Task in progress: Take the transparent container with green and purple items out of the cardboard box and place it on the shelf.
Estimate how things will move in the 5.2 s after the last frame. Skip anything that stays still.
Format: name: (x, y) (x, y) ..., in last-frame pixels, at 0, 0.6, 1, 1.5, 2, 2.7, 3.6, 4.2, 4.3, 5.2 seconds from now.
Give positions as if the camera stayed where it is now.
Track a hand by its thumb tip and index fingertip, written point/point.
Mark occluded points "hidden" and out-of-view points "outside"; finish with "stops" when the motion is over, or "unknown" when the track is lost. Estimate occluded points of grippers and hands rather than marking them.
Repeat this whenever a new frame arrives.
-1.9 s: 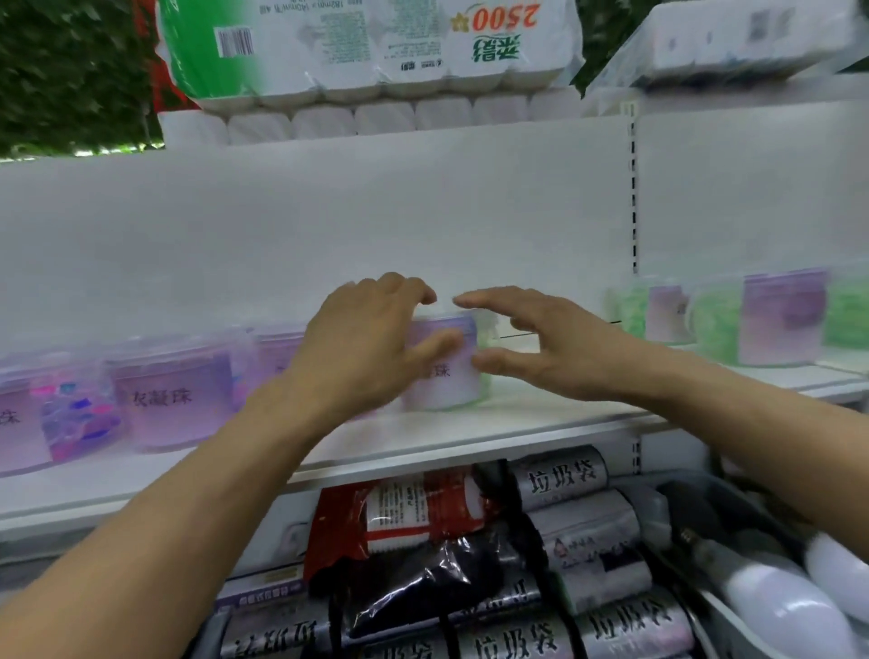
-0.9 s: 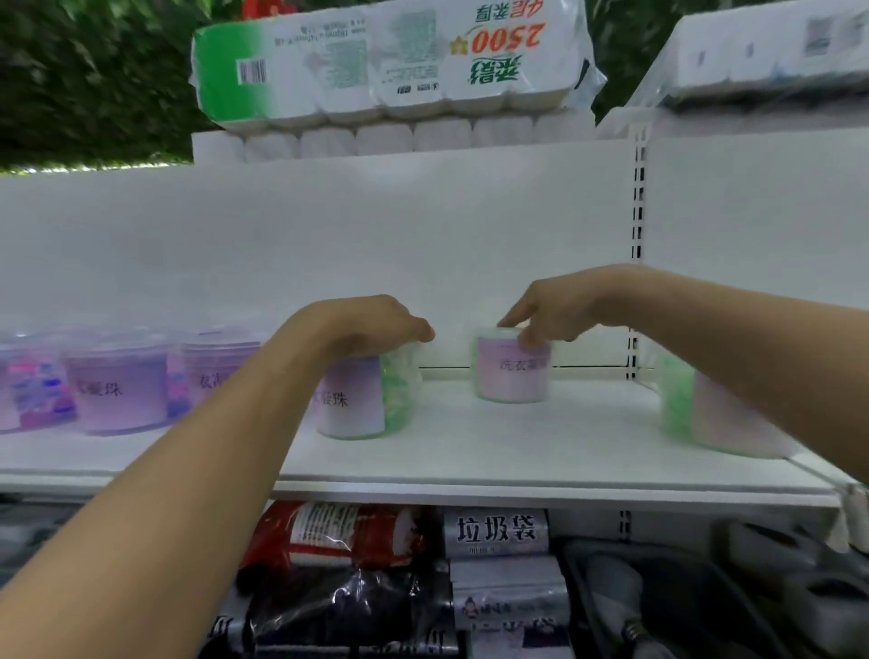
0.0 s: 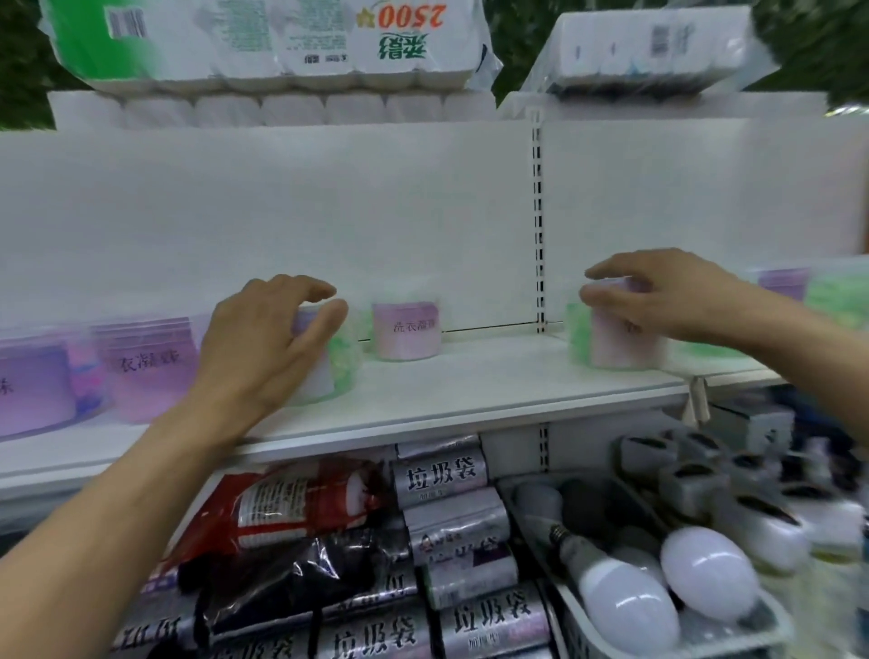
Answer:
clear tub of green pods with purple label: (618, 329) (439, 340) (413, 343) (449, 335) stops
clear tub of green pods with purple label: hidden (632, 307) (632, 307) (632, 307) (641, 305) (529, 318) (511, 316) (511, 316) (511, 316) hidden
clear tub of green pods with purple label: (747, 310) (747, 310) (747, 310) (747, 310) (747, 310) (747, 310) (747, 310) (747, 310) (728, 319) (525, 333)
left hand: (343, 300)/(336, 291) (356, 329)/(334, 302) (354, 329)/(335, 302) (415, 274)/(393, 252) (486, 281)/(437, 290) (481, 280)/(435, 285) (484, 274)/(465, 277) (481, 300)/(463, 290) (484, 300)/(464, 292) (476, 294)/(463, 291)
right hand: (577, 293)/(579, 282) (422, 331)/(422, 293) (398, 340)/(395, 291) (459, 318)/(465, 244) (636, 283)/(642, 265) (538, 292)/(522, 280) (597, 308)/(577, 283) (717, 233)/(706, 244) (737, 300)/(707, 271) (552, 296)/(532, 277)

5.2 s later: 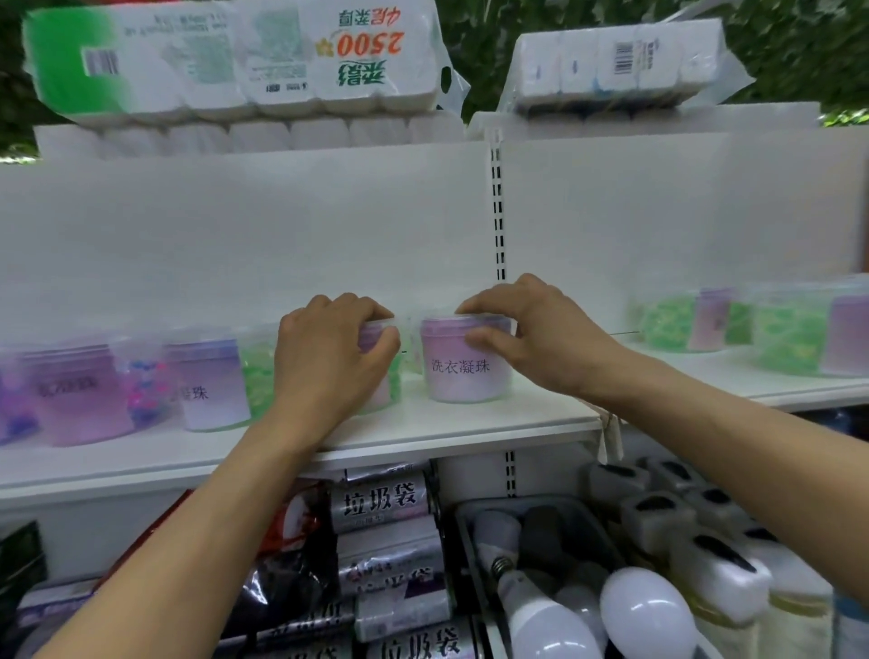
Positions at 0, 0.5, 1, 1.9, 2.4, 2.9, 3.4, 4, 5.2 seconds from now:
clear tub of green pods with purple label: (466, 357) (485, 352) stops
clear tub of green pods with purple label: (686, 319) (686, 319) (658, 325) (547, 335) (546, 332) (617, 327) (617, 327) (617, 327) hidden
clear tub of green pods with purple label: (815, 330) (815, 330) (815, 330) (815, 330) (815, 330) (815, 330) (725, 339) (571, 348) (560, 354)
clear tub of green pods with purple label: hidden hidden hidden hidden hidden hidden (829, 303) (829, 303) (801, 311)
left hand: (391, 321)/(388, 316) (535, 278)/(498, 289) (523, 295)/(484, 300) (525, 297)/(494, 302) (521, 297)/(489, 313) (544, 335)/(499, 310) (538, 341)/(499, 310) (518, 353)/(493, 311) (642, 287)/(578, 293)
right hand: (467, 325)/(452, 303) (639, 292)/(631, 267) (652, 290)/(640, 283) (519, 300)/(531, 313) (530, 303)/(517, 305) (757, 289)/(735, 250) (706, 312)/(677, 271) (579, 353)/(568, 295) (782, 296)/(773, 272)

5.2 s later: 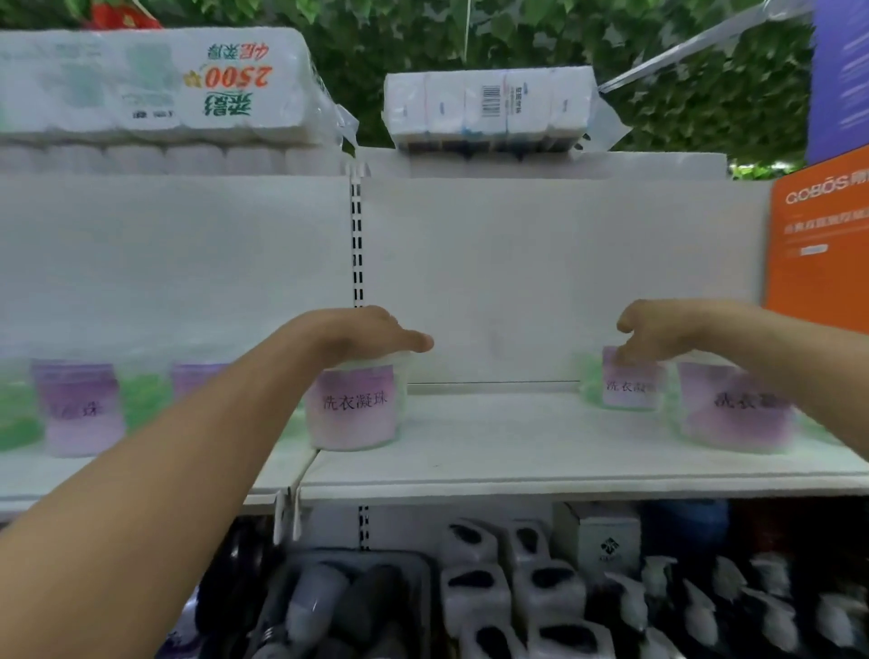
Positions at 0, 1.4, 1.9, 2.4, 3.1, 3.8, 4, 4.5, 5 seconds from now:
clear tub of green pods with purple label: (625, 378) (454, 376) (454, 376) (454, 376) (454, 376) hidden hidden hidden hidden
clear tub of green pods with purple label: (736, 404) (736, 404) (736, 404) (629, 403) (465, 400) (474, 400) stops
clear tub of green pods with purple label: hidden hidden hidden hidden (732, 380) (732, 380) (741, 375) (690, 375) (594, 374)
left hand: (435, 340)/(400, 339) (424, 337)/(403, 342) (399, 343)/(394, 345) (402, 345)/(399, 346) (395, 349)/(400, 345) (547, 310)/(501, 317) (543, 340)/(489, 343) (539, 339)/(491, 343) (539, 339)/(495, 348)
right hand: (615, 359)/(623, 331) (471, 361)/(449, 310) (632, 343)/(634, 329) (612, 383)/(602, 346) (438, 359)/(440, 345) (650, 342)/(658, 316) (733, 361)/(746, 361) (662, 346)/(650, 341) (603, 358)/(580, 338)

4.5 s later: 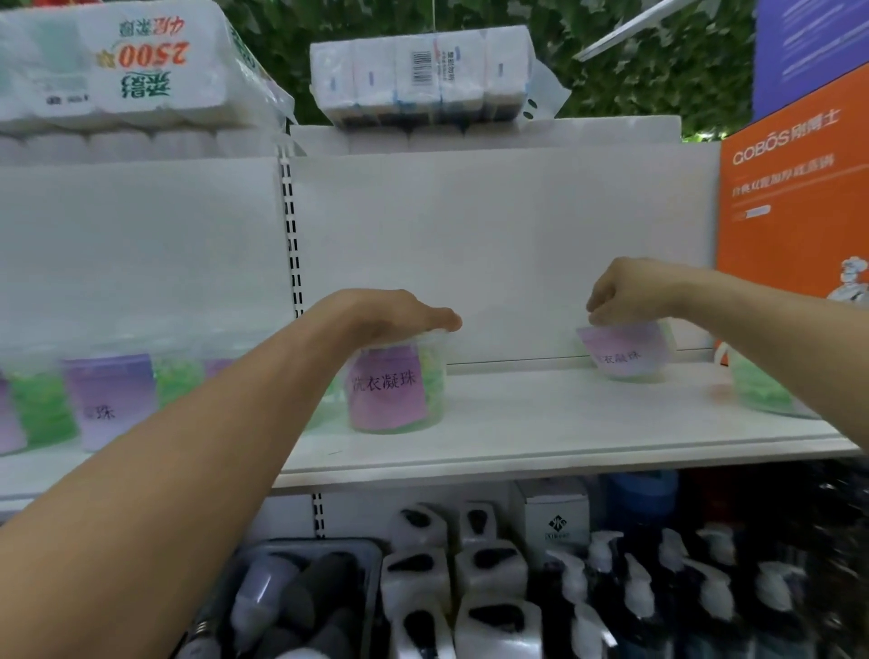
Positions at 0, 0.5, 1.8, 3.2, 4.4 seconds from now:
clear tub of green pods with purple label: (625, 348) (530, 352) (476, 355) (476, 355) hidden
clear tub of green pods with purple label: (781, 378) (781, 378) (672, 373) (524, 372) (524, 372)
left hand: (461, 317)/(423, 324) (460, 317)/(426, 330) (437, 355)/(430, 329) (422, 368)/(430, 320) (280, 401)/(295, 322)
right hand: (597, 319)/(588, 315) (537, 334)/(518, 316) (667, 367)/(644, 316) (529, 273)/(526, 282) (377, 377)/(361, 316)

